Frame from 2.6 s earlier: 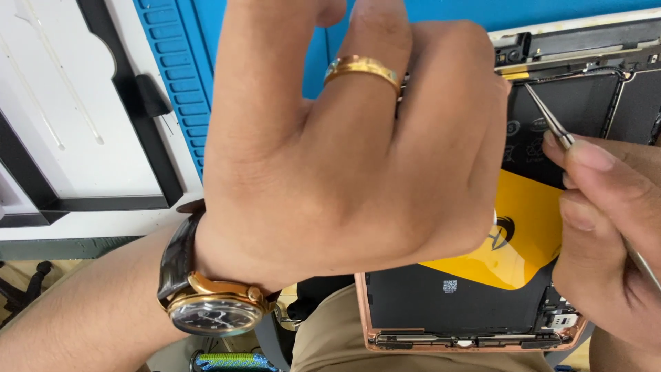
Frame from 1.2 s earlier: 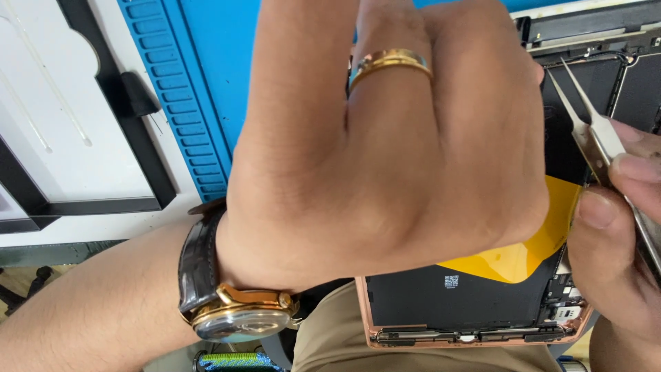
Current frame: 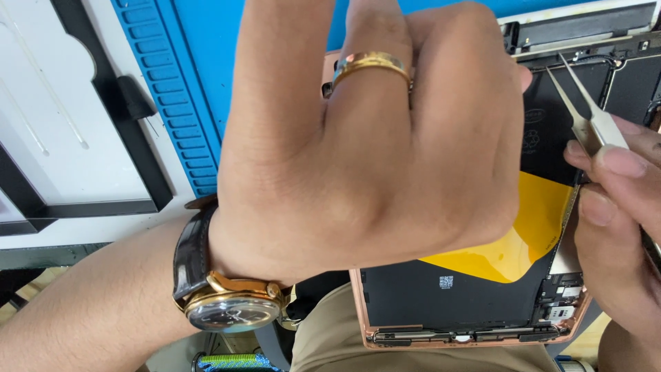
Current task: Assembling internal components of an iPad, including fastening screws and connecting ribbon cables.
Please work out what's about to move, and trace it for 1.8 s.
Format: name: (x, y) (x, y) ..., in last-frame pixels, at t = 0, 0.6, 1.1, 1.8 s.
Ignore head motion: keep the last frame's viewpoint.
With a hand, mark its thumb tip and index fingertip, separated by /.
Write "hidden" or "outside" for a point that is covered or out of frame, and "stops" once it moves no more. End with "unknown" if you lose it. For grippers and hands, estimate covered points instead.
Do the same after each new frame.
metal tweezers: (609, 153) (605, 160) (598, 185) (591, 172)
left hand: (428, 98)/(404, 137) (425, 99)/(402, 138) (424, 100)/(402, 140) (409, 100)/(388, 140)
right hand: (590, 212)/(598, 154) (582, 223)/(591, 160) (567, 171)/(577, 146) (569, 220)/(576, 159)

